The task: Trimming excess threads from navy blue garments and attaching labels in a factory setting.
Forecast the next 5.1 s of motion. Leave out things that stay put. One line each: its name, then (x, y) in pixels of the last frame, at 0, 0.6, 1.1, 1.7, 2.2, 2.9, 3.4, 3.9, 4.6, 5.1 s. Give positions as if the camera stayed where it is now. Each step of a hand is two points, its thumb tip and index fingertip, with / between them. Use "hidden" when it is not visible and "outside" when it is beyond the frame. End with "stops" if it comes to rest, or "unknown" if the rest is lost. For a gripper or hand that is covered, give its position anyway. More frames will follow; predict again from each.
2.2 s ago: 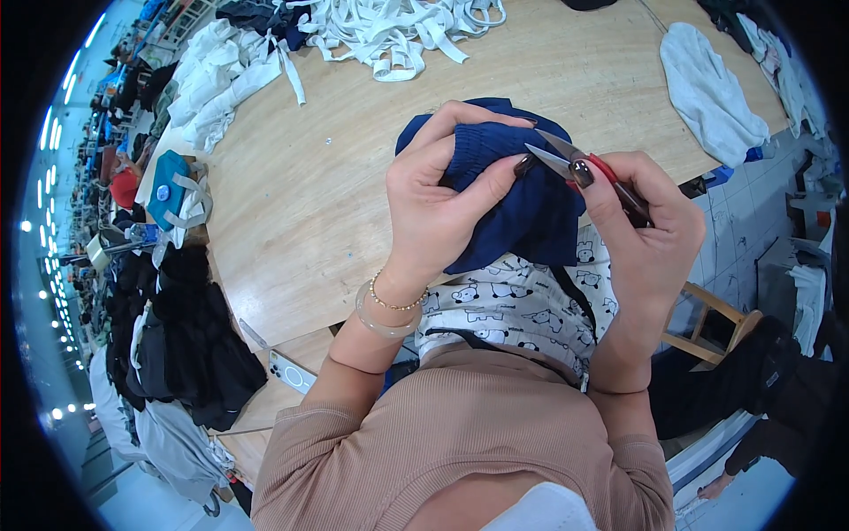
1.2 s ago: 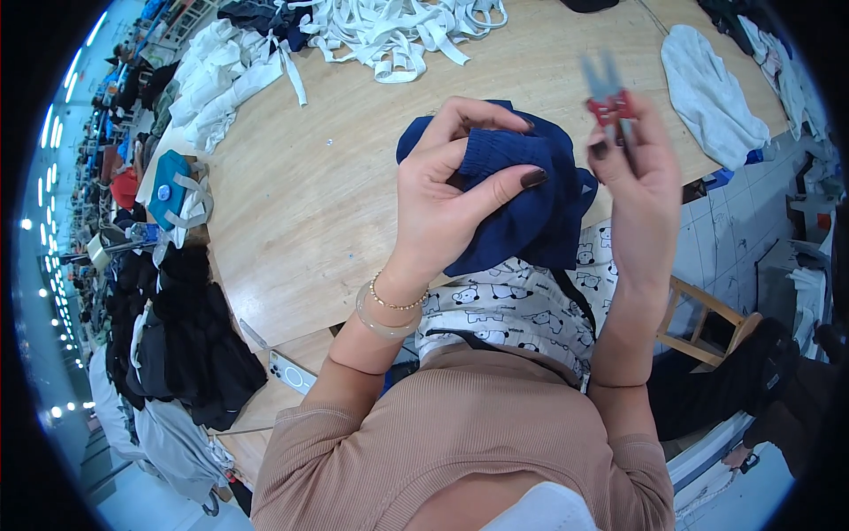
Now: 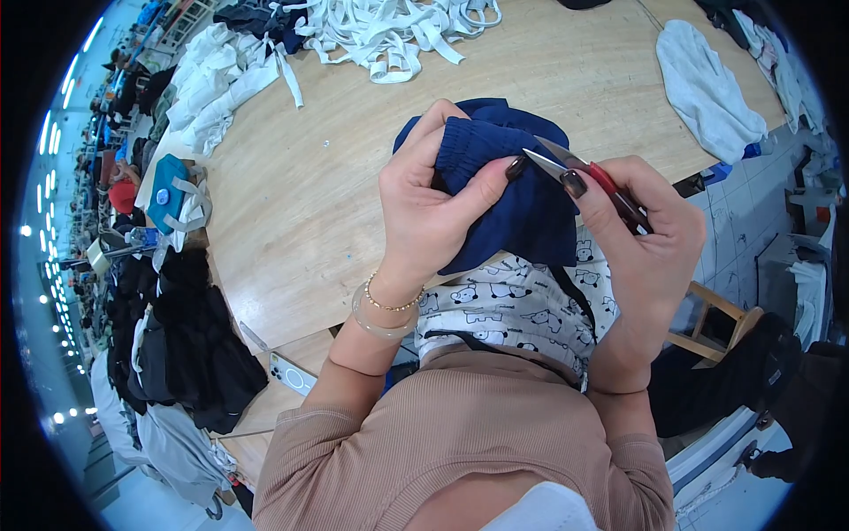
red-handled thread snips: (589, 179) (583, 175) (580, 169) (577, 139) (588, 150) (598, 190) (596, 188) (589, 185) (595, 194) (594, 192)
left hand: (509, 171)/(504, 151) (511, 173)/(506, 154) (523, 178)/(517, 160) (532, 182)/(523, 152) (528, 193)/(527, 166) (522, 184)/(529, 162) (515, 182)/(525, 160) stops
right hand: (577, 183)/(586, 181) (572, 177)/(581, 175) (565, 172)/(565, 166) (554, 158)/(556, 127) (568, 169)/(568, 149) (590, 194)/(596, 177) (586, 192)/(590, 183) (578, 190)/(577, 180) (586, 198)/(588, 186) (585, 196)/(586, 186)

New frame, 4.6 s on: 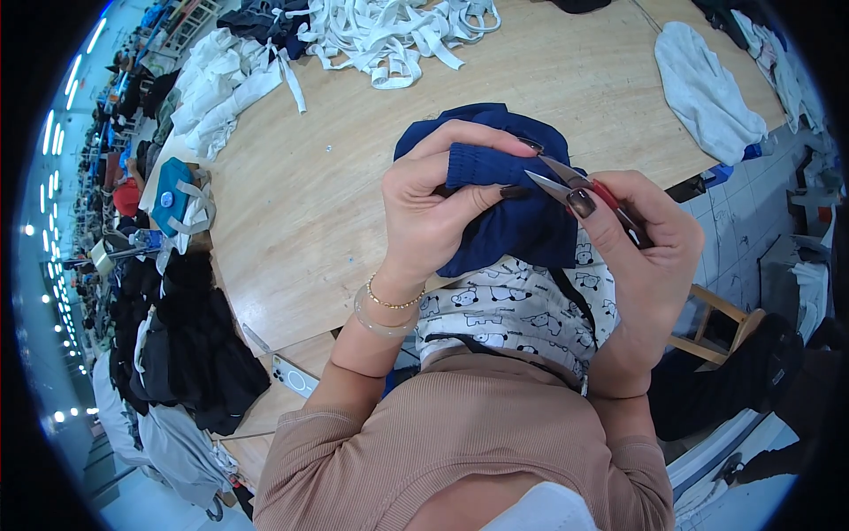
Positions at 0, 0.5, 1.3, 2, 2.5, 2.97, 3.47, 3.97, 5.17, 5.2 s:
red-handled thread snips: (589, 195) (588, 194) (571, 170) (609, 174) (587, 181) (584, 178) stops
right hand: (580, 200)/(582, 188) (578, 197)/(580, 188) (569, 183)/(564, 160) (599, 173)/(599, 159) (579, 187)/(584, 174) (576, 181)/(578, 169) (579, 185)/(581, 169) (580, 184)/(582, 172) (567, 185)/(562, 168) (567, 185)/(562, 168)

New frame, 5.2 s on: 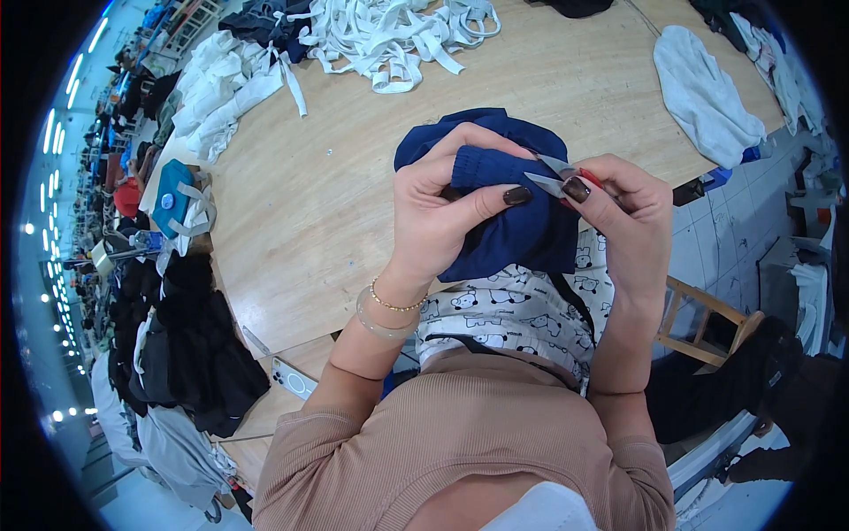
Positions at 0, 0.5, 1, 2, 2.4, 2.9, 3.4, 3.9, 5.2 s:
red-handled thread snips: (580, 183) (585, 187) (585, 188) (584, 167) (592, 192) (629, 164) (631, 142) (611, 166) (583, 189)
right hand: (566, 189)/(561, 172) (574, 193)/(574, 181) (570, 192)/(573, 179) (593, 160)/(576, 149) (583, 195)/(588, 188) (598, 167)/(608, 154) (577, 142)/(584, 135) (556, 167)/(553, 149) (596, 188)/(586, 157)

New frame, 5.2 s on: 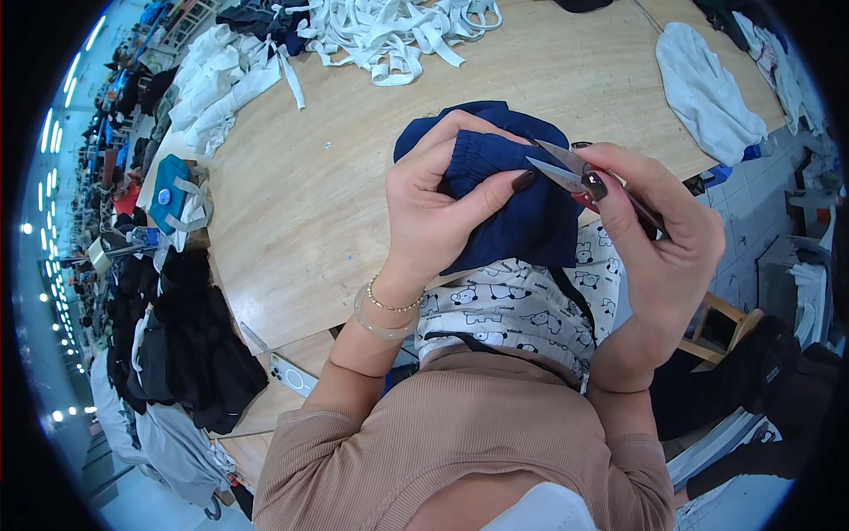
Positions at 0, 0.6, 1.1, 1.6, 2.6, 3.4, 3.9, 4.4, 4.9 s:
red-handled thread snips: (589, 185) (582, 179) (569, 173) (584, 155) (599, 165) (589, 166) (584, 160) (651, 129) (596, 138)
left hand: (518, 182)/(520, 157) (520, 184)/(521, 156) (521, 187)/(522, 158) (528, 186)/(527, 156) (507, 174)/(520, 150) (511, 177)/(525, 152) (514, 177)/(523, 154) (523, 181)/(525, 160) (497, 184)/(514, 156)
right hand: (602, 184)/(592, 152) (587, 174)/(581, 148) (582, 159)/(562, 133) (598, 147)/(584, 121) (581, 181)/(595, 140) (570, 183)/(586, 143) (576, 174)/(588, 135) (595, 107)/(593, 107) (583, 160)/(584, 129)

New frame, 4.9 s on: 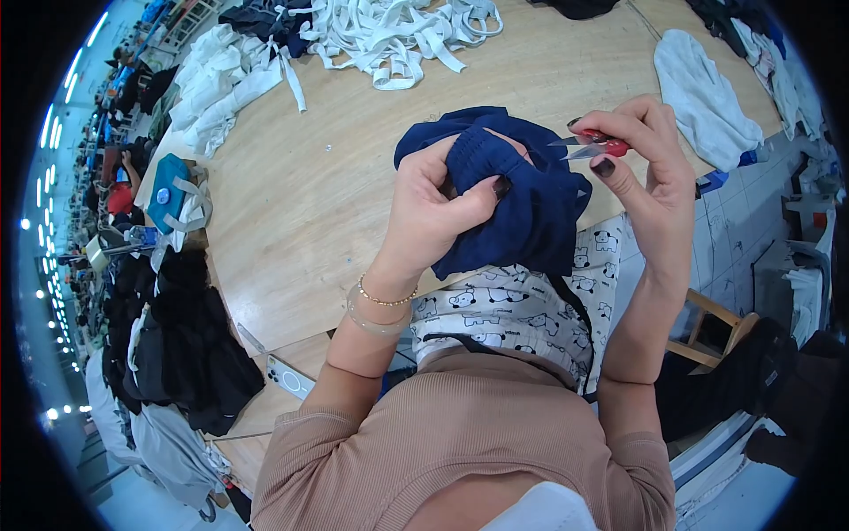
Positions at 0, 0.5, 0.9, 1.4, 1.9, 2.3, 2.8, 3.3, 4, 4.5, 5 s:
red-handled thread snips: (596, 145) (575, 149) (570, 152) (578, 153) (611, 146) (582, 192) (576, 190) (568, 186) stops
left hand: (499, 188)/(516, 161) (503, 191)/(519, 163) (506, 192)/(521, 165) (505, 190)/(520, 164) (520, 180)/(523, 163) (514, 181)/(516, 165) stops
right hand: (584, 166)/(585, 136) (566, 178)/(568, 137) (560, 183)/(563, 140) (572, 172)/(575, 137) (597, 152)/(590, 142) (585, 199)/(578, 168) (574, 195)/(568, 165) (562, 195)/(558, 161) (567, 191)/(562, 156) (564, 193)/(560, 156) (571, 191)/(563, 153)

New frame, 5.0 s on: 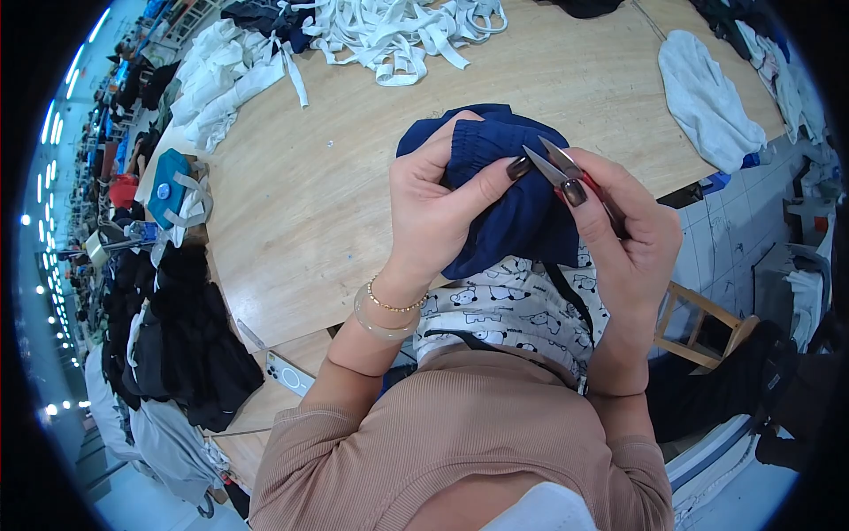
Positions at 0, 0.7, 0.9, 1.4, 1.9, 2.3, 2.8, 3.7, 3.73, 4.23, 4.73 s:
navy blue garment: (511, 198) (507, 196) (506, 196) (507, 198) (506, 197) (511, 197) (510, 197) (508, 202) (509, 201) (501, 195) (474, 168)
red-handled thread snips: (577, 183) (570, 184) (570, 184) (568, 182) (568, 184) (578, 183) (680, 163) (584, 133) (579, 133) (651, 99) (566, 77)
left hand: (513, 175)/(516, 151) (491, 151)/(498, 158) (490, 152)/(498, 159) (492, 154)/(498, 159) (492, 153)/(497, 165) (499, 154)/(501, 160) (493, 158)/(495, 160) (519, 159)/(512, 143) (516, 157)/(510, 142) (479, 104)/(481, 122) (469, 75)/(463, 77)
right hand: (576, 190)/(568, 152) (569, 190)/(560, 156) (568, 189)/(559, 156) (567, 189)/(559, 155) (564, 188)/(559, 154) (569, 188)/(567, 161) (676, 185)/(677, 130) (554, 147)/(544, 144) (549, 148)/(539, 145) (640, 108)/(636, 109) (527, 92)/(495, 74)

